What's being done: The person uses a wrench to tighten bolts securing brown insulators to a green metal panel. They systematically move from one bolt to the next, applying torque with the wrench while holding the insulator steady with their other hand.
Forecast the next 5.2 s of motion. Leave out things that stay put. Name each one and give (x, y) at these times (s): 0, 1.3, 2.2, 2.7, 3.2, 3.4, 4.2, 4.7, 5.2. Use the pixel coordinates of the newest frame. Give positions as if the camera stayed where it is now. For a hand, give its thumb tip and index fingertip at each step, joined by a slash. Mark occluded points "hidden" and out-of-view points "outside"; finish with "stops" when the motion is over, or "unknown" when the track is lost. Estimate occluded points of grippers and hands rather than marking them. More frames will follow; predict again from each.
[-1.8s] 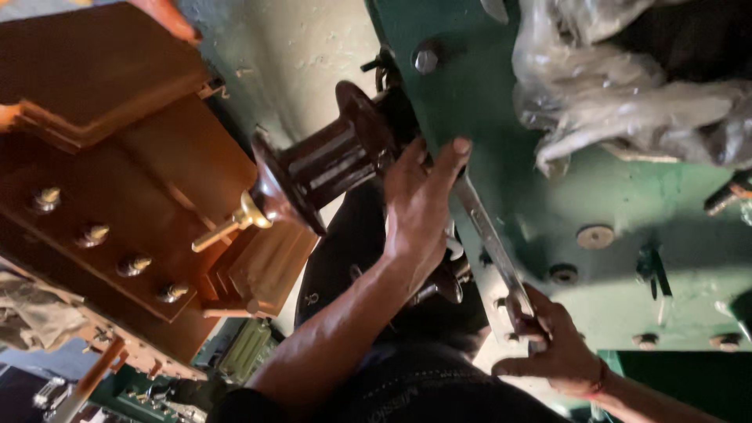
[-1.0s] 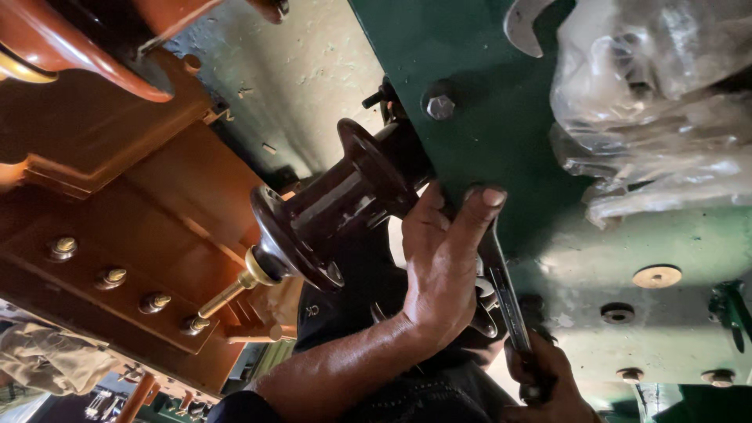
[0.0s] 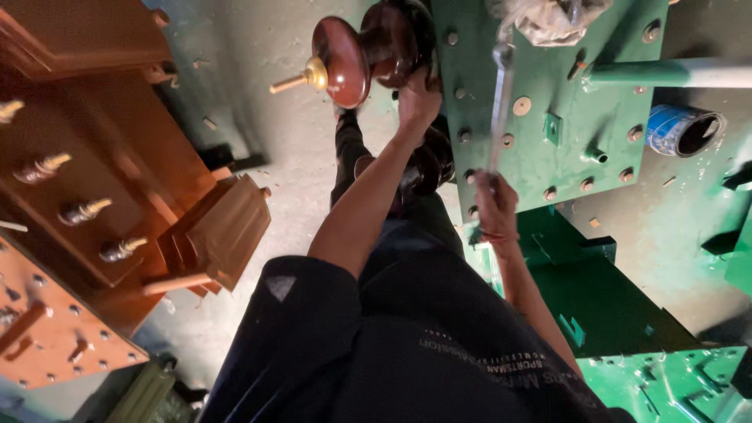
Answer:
long ring wrench: (499, 112) (473, 156) (475, 164) (491, 168) (476, 160) (503, 147) (484, 146) (522, 172) (478, 22)
left hand: (431, 80)/(432, 69) (487, 101)/(473, 99) (469, 102)/(453, 101) (473, 107)/(459, 99) (478, 96)/(465, 93) (476, 96)/(459, 92) (490, 92)/(479, 91) (437, 129)/(432, 126) (465, 114)/(464, 122)
right hand: (479, 173)/(475, 181) (484, 201)/(479, 216) (490, 208)/(505, 219) (499, 204)/(519, 220) (491, 203)/(512, 217) (521, 189)/(543, 200) (499, 180)/(518, 198) (499, 205)/(515, 222) (480, 45)/(496, 72)

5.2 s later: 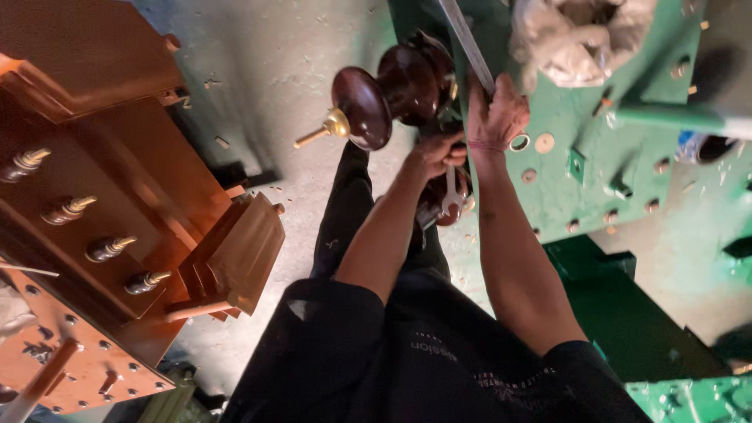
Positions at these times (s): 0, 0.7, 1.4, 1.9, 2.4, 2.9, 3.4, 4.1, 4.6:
long ring wrench: (472, 53) (470, 33) (467, 37) (475, 48) (469, 39) (491, 42) (546, 168) (557, 134) (530, 136)
short open-end wrench: (451, 188) (443, 184) (457, 185) (459, 186) (461, 187) (458, 164) (463, 141) (450, 136) (438, 132)
left hand: (464, 134)/(464, 141) (481, 138)/(468, 143) (489, 135)/(480, 142) (497, 137)/(488, 149) (479, 136)/(487, 138) (476, 123)/(477, 128) (479, 98)/(478, 102) (469, 102)/(471, 111) (448, 122)/(452, 134)
right hand: (476, 74)/(493, 97) (481, 73)/(494, 90) (484, 73)/(497, 92) (491, 78)/(504, 95) (486, 72)/(498, 82) (491, 46)/(506, 47) (539, 191)/(543, 211) (538, 180)/(556, 179) (467, 174)/(468, 168)

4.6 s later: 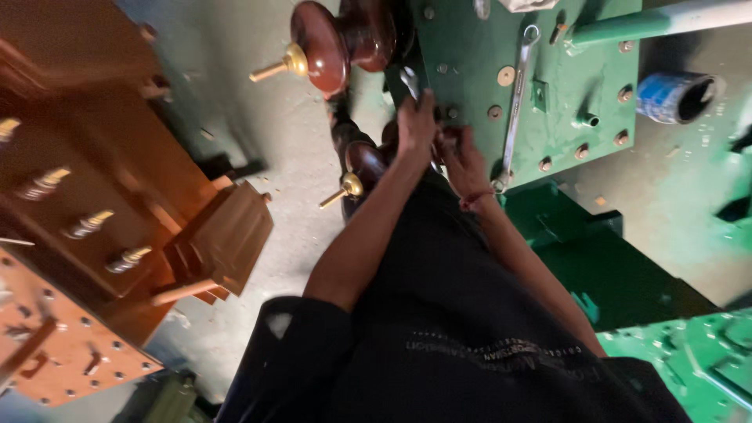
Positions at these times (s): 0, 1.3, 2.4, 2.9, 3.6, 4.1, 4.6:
short open-end wrench: (415, 96) (471, 104) (449, 101) (452, 114) (459, 109) stops
left hand: (425, 86)/(429, 99) (447, 94)/(439, 90) (410, 79)/(400, 66) (415, 42)/(408, 47) (398, 16)/(385, 5) (395, 7)/outside (393, 24)/(379, 4)
right hand: (445, 137)/(446, 132) (499, 113)/(494, 118) (436, 152)/(455, 151) (433, 167)/(453, 166) (440, 153)/(449, 155) (432, 146)/(441, 148) (427, 150)/(444, 137)

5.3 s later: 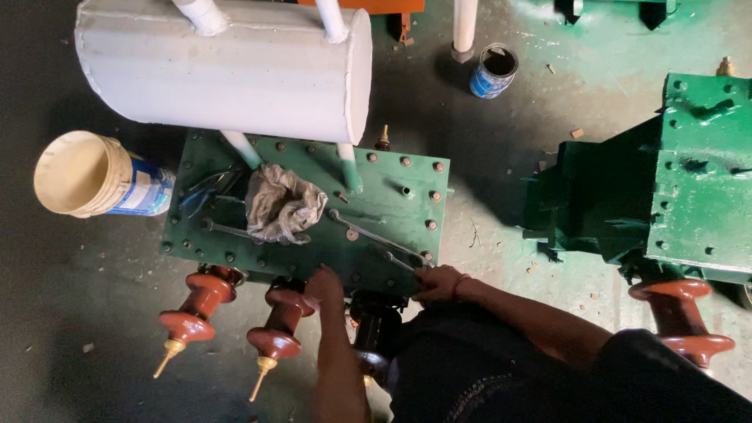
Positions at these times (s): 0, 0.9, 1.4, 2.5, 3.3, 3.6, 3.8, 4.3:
short open-end wrench: (401, 263) (403, 259) (406, 260) (416, 279) (350, 295) (347, 298) (358, 315) (330, 317)
left hand: (327, 262)/(324, 277) (328, 267)/(320, 270) (330, 271)/(322, 272) (326, 273)/(327, 280) (349, 295)/(340, 298) (349, 299)/(339, 303) (333, 306)/(321, 306) (309, 323)/(310, 311)
right hand: (416, 300)/(420, 281) (416, 293)/(423, 278) (418, 292)/(424, 277) (420, 304)/(435, 307) (359, 313)/(362, 320) (355, 328)/(351, 318) (358, 330)/(359, 330) (326, 342)/(327, 348)

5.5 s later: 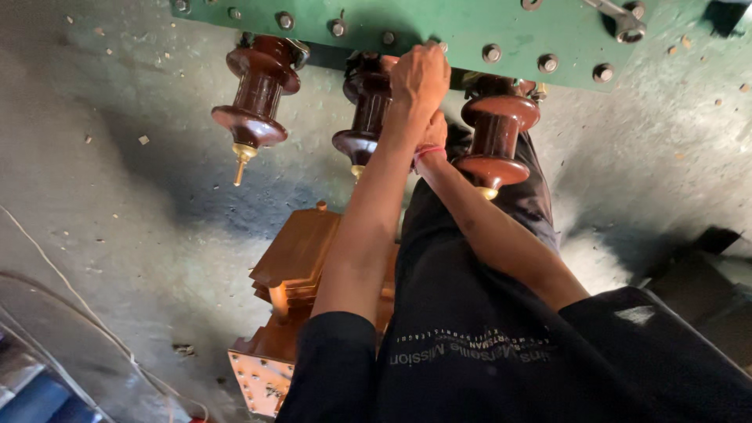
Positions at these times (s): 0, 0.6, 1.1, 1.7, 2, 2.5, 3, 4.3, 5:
short open-end wrench: hidden hidden hidden (502, 59) (497, 31) (484, 30) (479, 83) stops
steel hex bolt: hidden hidden hidden hidden (436, 151) (450, 121) (465, 88) (491, 30) hidden
left hand: (446, 54)/(436, 60) (442, 52)/(435, 58) (437, 50)/(433, 46) (417, 98)/(419, 108) (423, 163)/(431, 157) (438, 154)/(440, 136) (452, 132)/(451, 117) (464, 64)/(459, 66) (475, 49)/(477, 60)
right hand: (404, 109)/(419, 105) (403, 113)/(411, 118) (404, 92)/(420, 92) (509, 76)/(529, 75) (521, 28)/(522, 9) (499, 8)/outside (448, 118)/(450, 109) (528, 67)/(539, 56) (522, 67)/(530, 58)

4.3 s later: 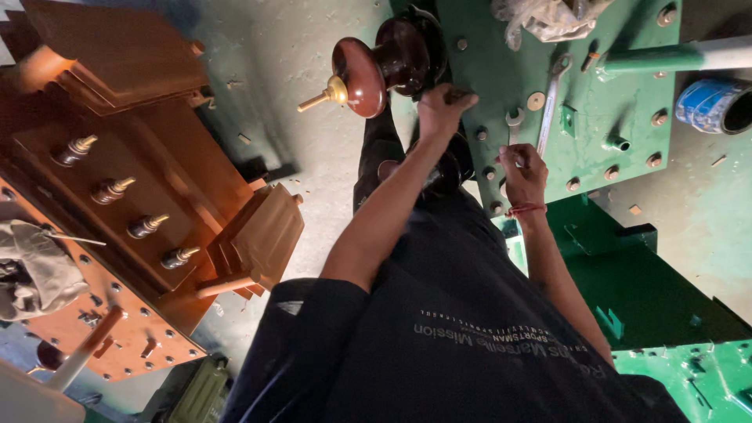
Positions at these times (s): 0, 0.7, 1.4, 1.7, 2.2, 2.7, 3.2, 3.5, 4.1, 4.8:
left hand: (474, 95)/(463, 91) (477, 97)/(458, 101) (442, 96)/(443, 86) (441, 95)/(443, 86) (451, 99)/(453, 90) (456, 91)/(462, 85) (450, 96)/(459, 94) (449, 102)/(458, 96) (445, 109)/(445, 114) (444, 103)/(454, 87)
right hand: (502, 148)/(505, 150) (497, 144)/(501, 145) (494, 16)/(510, 19) (466, 25)/(481, 29) (465, 23)/(476, 31) (462, 26)/(473, 37) (459, 24)/(470, 33) (455, 29)/(468, 34) (455, 30)/(467, 36) (467, 18)/(478, 22)

